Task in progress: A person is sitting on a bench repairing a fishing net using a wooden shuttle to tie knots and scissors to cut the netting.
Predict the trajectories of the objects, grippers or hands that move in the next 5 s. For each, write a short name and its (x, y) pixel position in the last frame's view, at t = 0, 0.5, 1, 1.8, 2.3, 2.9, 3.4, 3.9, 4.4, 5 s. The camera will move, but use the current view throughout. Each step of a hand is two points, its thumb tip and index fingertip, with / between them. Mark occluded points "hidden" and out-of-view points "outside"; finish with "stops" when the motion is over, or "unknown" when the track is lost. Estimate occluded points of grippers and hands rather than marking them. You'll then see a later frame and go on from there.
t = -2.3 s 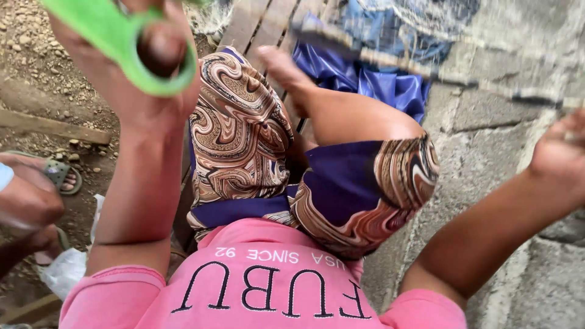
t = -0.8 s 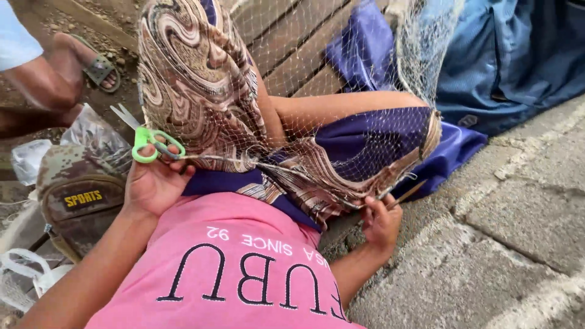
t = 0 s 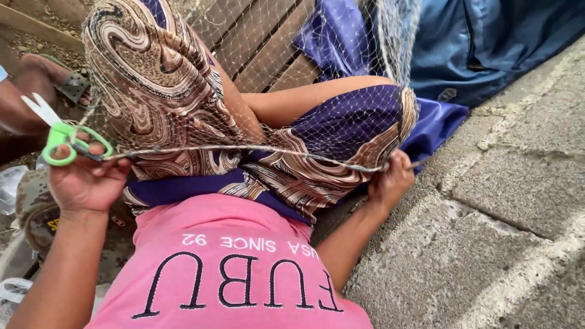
green-handled scissors: (62, 133) (71, 105) (85, 79) (186, 88) (218, 106) (260, 117) (284, 91) (288, 83) (286, 86) (290, 80)
white fishing net: (283, 96) (291, 99) (278, 87) (287, 66) (295, 76) (303, 74) stops
wooden netting shuttle: (413, 165) hidden hidden (418, 56) stops
left hand: (71, 150)/(83, 137) (82, 120)/(90, 113) (75, 79)/(81, 70) (207, 117)/(212, 101) (223, 142)/(238, 119) (242, 126)/(250, 130) (259, 98)/(237, 78) (263, 90)/(243, 67) (265, 90)/(248, 73) (266, 82)/(251, 67)
right hand: (396, 152)/(394, 156) (383, 155)/(388, 146) (448, 102)/(455, 96) (432, 82)/(434, 82) (339, 98)/(320, 73) (323, 99)/(317, 91) (315, 104)/(314, 98) (322, 99)/(321, 95) (310, 103)/(309, 101) (311, 101)/(308, 102)

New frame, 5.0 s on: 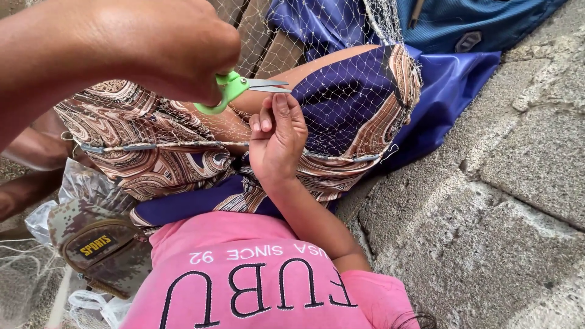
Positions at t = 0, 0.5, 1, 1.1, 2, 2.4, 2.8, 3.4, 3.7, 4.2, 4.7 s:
green-handled scissors: (239, 84) (247, 97) (247, 96) (247, 96) (232, 113) (246, 110) (250, 108) (251, 106) (247, 106) (222, 121) (225, 104)
left hand: (209, 95)/(188, 81) (218, 107)/(189, 104) (214, 105)/(193, 102) (215, 103)/(193, 101) (208, 133)/(187, 132) (221, 126)/(206, 128) (223, 126)/(208, 123) (218, 123)/(204, 119) (214, 121)/(199, 121) (195, 144)/(177, 150) (190, 122)/(174, 124)
right hand: (280, 98)/(277, 99) (277, 101)/(274, 88) (273, 100)/(272, 86) (274, 101)/(273, 86) (313, 93)/(299, 80) (304, 97)/(301, 90) (299, 103)/(291, 103) (294, 103)/(293, 101) (296, 99)/(294, 101) (299, 74)/(300, 56) (283, 89)/(285, 80)

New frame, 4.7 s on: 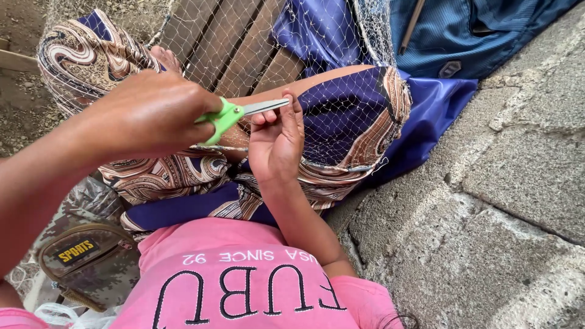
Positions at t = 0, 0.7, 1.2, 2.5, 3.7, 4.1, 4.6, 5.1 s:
green-handled scissors: (234, 111) (212, 85) (217, 118) (223, 116) (230, 106) (239, 107) stops
left hand: (201, 126)/(185, 127) (209, 113)/(173, 125) (199, 142)/(187, 155) (204, 137)/(205, 142) (201, 123)/(176, 116) (208, 122)/(186, 123) (209, 117)/(186, 119) (204, 116)/(185, 112)
right hand: (286, 102)/(288, 94) (285, 86)/(288, 70) (294, 86)/(295, 80) (283, 83)/(283, 69) (273, 102)/(276, 98) (271, 102)/(276, 96) (271, 101)/(276, 95) (274, 98)/(279, 92)

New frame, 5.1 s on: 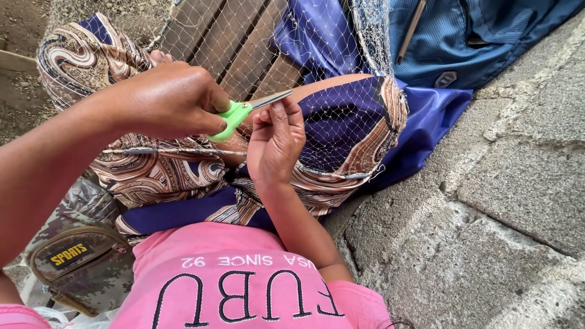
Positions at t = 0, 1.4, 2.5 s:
left hand: (207, 120)/(188, 116) (206, 131)/(188, 129) (213, 115)/(196, 110)
right hand: (277, 103)/(281, 97) (295, 108)/(291, 111) (287, 113)/(291, 112)

